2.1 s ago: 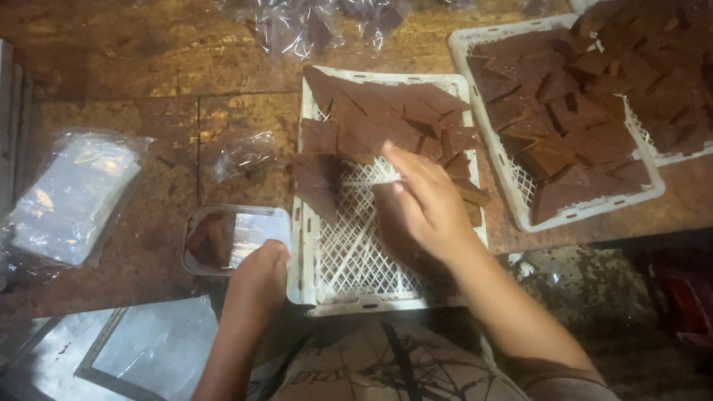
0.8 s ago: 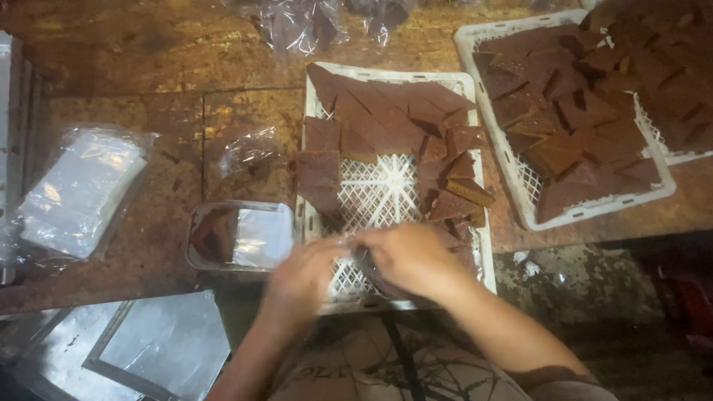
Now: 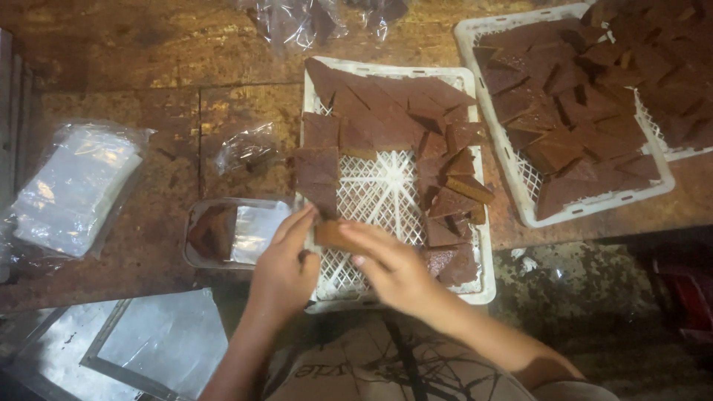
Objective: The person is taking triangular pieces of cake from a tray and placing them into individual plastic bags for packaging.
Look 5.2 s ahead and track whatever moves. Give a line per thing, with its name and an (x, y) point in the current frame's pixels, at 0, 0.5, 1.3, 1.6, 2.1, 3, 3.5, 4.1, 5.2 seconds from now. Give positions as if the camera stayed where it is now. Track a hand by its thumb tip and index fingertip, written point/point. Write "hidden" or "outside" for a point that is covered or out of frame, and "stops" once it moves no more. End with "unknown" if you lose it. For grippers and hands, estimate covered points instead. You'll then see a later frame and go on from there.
triangular cake piece: hidden hidden (354, 229) (330, 250) (339, 96) hidden hidden hidden hidden
clear plastic bag: hidden (260, 229) (261, 230) (287, 209) (335, 86) hidden hidden hidden hidden
triangular cake piece: hidden hidden hidden (382, 241) (382, 241) (353, 245) (368, 172) hidden hidden
clear plastic bag: hidden hidden hidden hidden hidden (299, 217) (370, 176) hidden hidden
left hand: (308, 254)/(313, 215) (290, 250)/(280, 237) (277, 264)/(286, 220) (300, 263)/(316, 227) (309, 253)/(299, 246) (297, 273)/(314, 230) (301, 250)/(302, 260) (300, 252)/(313, 224) (275, 258)/(281, 248)
right hand: (354, 257)/(342, 230) (417, 212)/(424, 169) (378, 242)/(365, 227) (349, 273)/(321, 259) (410, 221)/(406, 169) (360, 258)/(345, 237) (413, 234)/(388, 206) (427, 213)/(430, 181) (406, 256)/(396, 247)

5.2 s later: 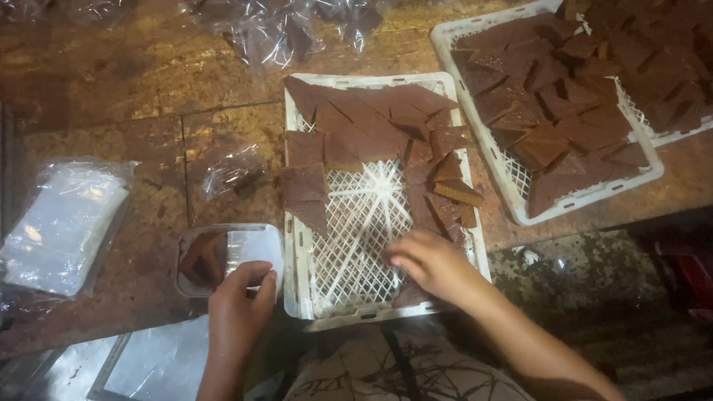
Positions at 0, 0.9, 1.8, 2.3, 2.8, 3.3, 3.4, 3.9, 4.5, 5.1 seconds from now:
triangular cake piece: hidden (388, 241) (333, 256) (365, 262) hidden hidden hidden hidden hidden hidden
clear plastic bag: hidden (254, 251) (302, 232) (356, 260) hidden hidden hidden hidden hidden hidden
triangular cake piece: (458, 193) (458, 193) (458, 193) (458, 193) (451, 189) (434, 204) (416, 209) (348, 266) (354, 265) hidden
clear plastic bag: hidden hidden hidden hidden (254, 253) (253, 252) (253, 252) (293, 252) (343, 265) hidden
left hand: (268, 280)/(273, 269) (276, 280)/(273, 276) (314, 269)/(318, 229) (368, 299)/(379, 262) (277, 288)/(274, 295) (274, 278)/(273, 269) (273, 279)/(273, 262) (302, 294)/(316, 249) (340, 304)/(357, 270) (275, 288)/(283, 275)
right hand: (398, 268)/(387, 260) (406, 259)/(389, 239) (355, 275)/(337, 259) (382, 277)/(354, 264) (473, 200)/(473, 193) (425, 239)/(426, 220) (427, 230)/(437, 211) (373, 274)/(348, 259) (373, 273)/(336, 254) (368, 269)/(360, 260)

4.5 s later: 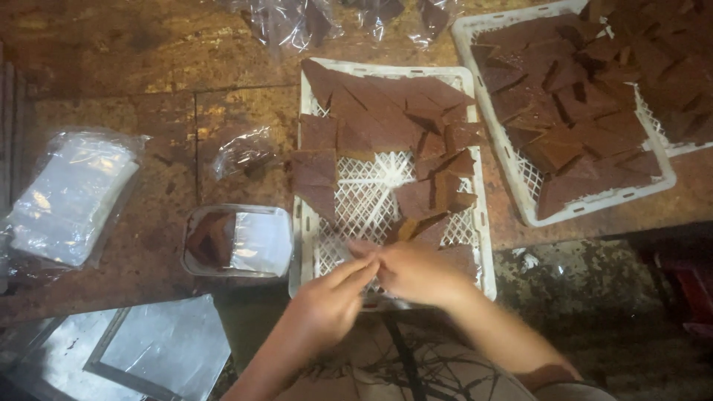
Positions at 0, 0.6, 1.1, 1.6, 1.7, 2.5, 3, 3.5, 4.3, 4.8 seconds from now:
triangular cake piece: hidden (374, 251) (299, 244) (385, 132) hidden hidden hidden hidden hidden hidden
clear plastic bag: hidden (263, 238) (276, 227) (385, 135) hidden hidden hidden hidden hidden hidden
triangular cake piece: hidden (442, 188) (442, 188) (443, 183) (443, 182) (337, 241) (393, 146) hidden hidden hidden
clear plastic bag: hidden hidden hidden hidden (261, 237) (300, 207) (391, 152) hidden hidden hidden
triangular cake piece: hidden (460, 199) (460, 199) (460, 199) (460, 199) (460, 199) (468, 198) (474, 198) (387, 114) hidden
clear plastic bag: hidden hidden hidden hidden hidden hidden hidden (261, 236) (387, 109) hidden
left hand: (347, 290)/(366, 257) (281, 271)/(289, 259) (286, 267)/(293, 229) (300, 251)/(300, 257) (282, 260)/(287, 264) (326, 254)/(333, 215) (300, 250)/(305, 237) (273, 267)/(282, 249) (304, 248)/(303, 225) (272, 248)/(267, 242)
right hand: (383, 260)/(346, 240) (376, 257)/(368, 248) (344, 275)/(308, 246) (414, 220)/(386, 192) (435, 218)/(416, 181) (368, 271)/(343, 249) (426, 236)/(413, 185) (464, 210)/(468, 171) (427, 213)/(420, 170) (422, 190)/(426, 183)

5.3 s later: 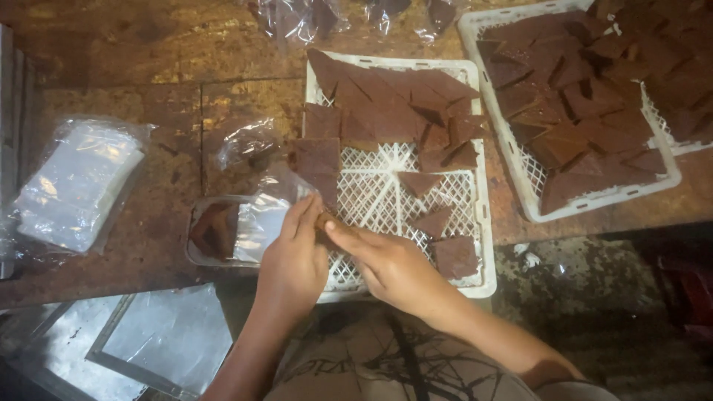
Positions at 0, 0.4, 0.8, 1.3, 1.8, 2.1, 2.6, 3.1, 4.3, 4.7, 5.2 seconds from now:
triangular cake piece: (324, 221) (379, 249) hidden hidden hidden hidden hidden hidden hidden hidden hidden
clear plastic bag: (286, 189) (366, 240) hidden hidden hidden hidden hidden hidden hidden hidden hidden
triangular cake piece: (418, 183) (418, 183) (416, 182) (333, 231) (397, 54) hidden hidden hidden hidden hidden hidden
clear plastic bag: hidden hidden (266, 227) (300, 204) (397, 47) hidden hidden hidden hidden hidden hidden
triangular cake piece: (432, 222) (432, 222) (432, 222) (432, 222) (432, 222) (427, 235) (339, 237) hidden hidden hidden hidden
clear plastic bag: hidden hidden hidden hidden hidden (265, 228) (316, 205) hidden hidden hidden hidden
triangular cake piece: hidden hidden hidden (457, 258) (457, 258) (457, 258) (457, 258) (457, 258) (432, 128) hidden hidden
clear plastic bag: hidden hidden hidden hidden hidden hidden hidden (262, 227) (433, 119) hidden hidden
triangular cake piece: hidden hidden hidden hidden hidden hidden hidden hidden (429, 276) (437, 282) (326, 239)
clear plastic bag: hidden hidden hidden hidden hidden hidden hidden hidden hidden (262, 234) (298, 214)
left hand: (315, 248)/(322, 203) (333, 265)/(347, 235) (281, 252)/(286, 252) (316, 251)/(326, 206) (305, 247)/(302, 235) (273, 247)/(281, 246) (336, 252)/(343, 213) (286, 249)/(286, 249) (297, 247)/(296, 238) (260, 255)/(253, 247) (311, 257)/(325, 212)
right hand: (362, 256)/(331, 231) (401, 245)/(368, 236) (436, 191)/(435, 139) (368, 251)/(343, 230) (444, 208)/(427, 193) (441, 254)/(420, 201) (363, 265)/(341, 243) (554, 227)/(575, 203) (439, 230)/(442, 178) (439, 298)/(418, 263) (364, 265)/(332, 238)

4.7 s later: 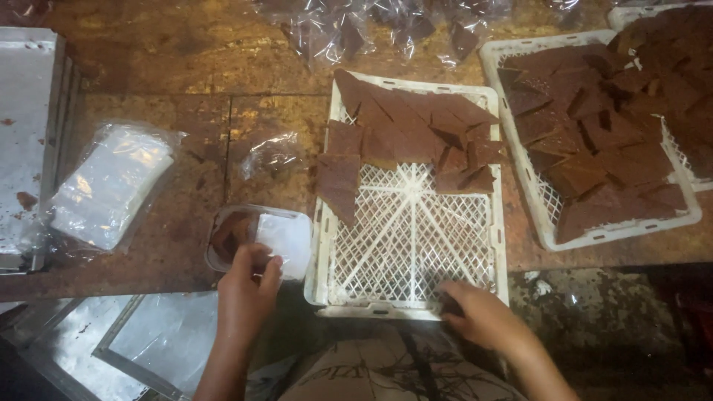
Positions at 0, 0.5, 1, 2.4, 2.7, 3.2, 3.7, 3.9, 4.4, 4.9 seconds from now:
triangular cake piece: (449, 301) (344, 252) hidden hidden hidden hidden hidden hidden hidden hidden
clear plastic bag: (278, 243) (317, 226) hidden hidden hidden hidden hidden hidden hidden hidden
triangular cake piece: hidden hidden hidden (367, 251) (353, 231) hidden hidden hidden hidden hidden
clear plastic bag: hidden hidden (279, 239) (330, 223) (346, 235) hidden hidden hidden hidden hidden
triangular cake piece: hidden hidden hidden (334, 188) (334, 188) (336, 193) (350, 218) (316, 250) (449, 49) hidden
clear plastic bag: hidden hidden hidden hidden hidden (285, 241) (272, 234) (285, 227) (444, 75) hidden
left hand: (276, 263)/(270, 255) (327, 268)/(343, 225) (302, 270)/(301, 256) (352, 268)/(364, 227) (367, 293)/(395, 257) (309, 272)/(308, 269) (291, 270)/(302, 245) (309, 265)/(317, 228) (310, 259)/(309, 247) (289, 260)/(287, 251)
right hand: (450, 317)/(430, 280) (380, 279)/(352, 252) (449, 173)/(462, 134) (361, 263)/(362, 222) (379, 239)/(369, 209) (335, 184)/(337, 183) (363, 229)/(355, 208) (348, 271)/(323, 248) (447, 189)/(474, 154) (343, 294)/(339, 264)

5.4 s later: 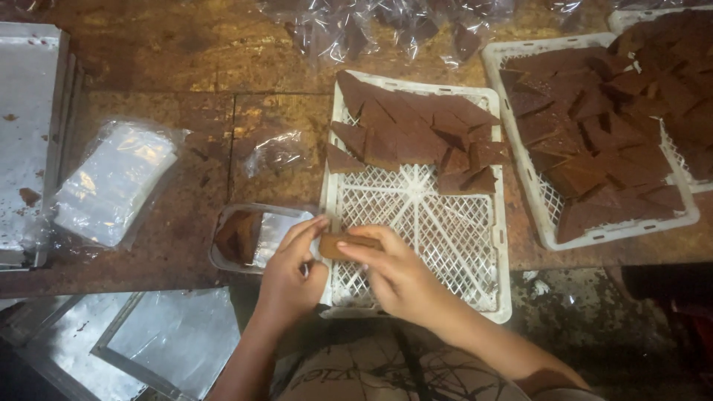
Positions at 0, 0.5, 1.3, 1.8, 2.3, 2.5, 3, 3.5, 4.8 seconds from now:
triangular cake piece: (343, 246) (377, 226) hidden hidden hidden hidden hidden hidden hidden
clear plastic bag: (301, 226) (370, 234) hidden hidden hidden hidden hidden hidden hidden
triangular cake piece: hidden hidden (358, 180) (369, 235) hidden hidden hidden hidden hidden
clear plastic bag: hidden hidden (284, 232) (332, 209) hidden hidden hidden hidden hidden
triangular cake piece: hidden hidden hidden (371, 286) (371, 286) (367, 287) (353, 250) (372, 131) hidden
clear plastic bag: hidden hidden hidden hidden (287, 237) (288, 239) (316, 226) (372, 133) hidden
triangular cake piece: (342, 160) (342, 160) (342, 160) (342, 160) (342, 160) (342, 160) (342, 160) (342, 160) (336, 245)
left hand: (313, 266)/(329, 224) (342, 267)/(355, 243) (304, 262)/(315, 226) (351, 252)/(362, 211) (313, 265)/(315, 266) (315, 263)/(308, 274) (323, 272)/(330, 230) (325, 257)/(322, 240) (320, 260)/(330, 221)
right hand: (361, 262)/(341, 250) (378, 226)/(360, 196) (392, 186)/(384, 175) (400, 264)/(376, 233) (451, 188)/(495, 143) (376, 264)/(358, 217) (379, 268)/(361, 240) (386, 194)/(375, 166) (352, 260)/(334, 250)

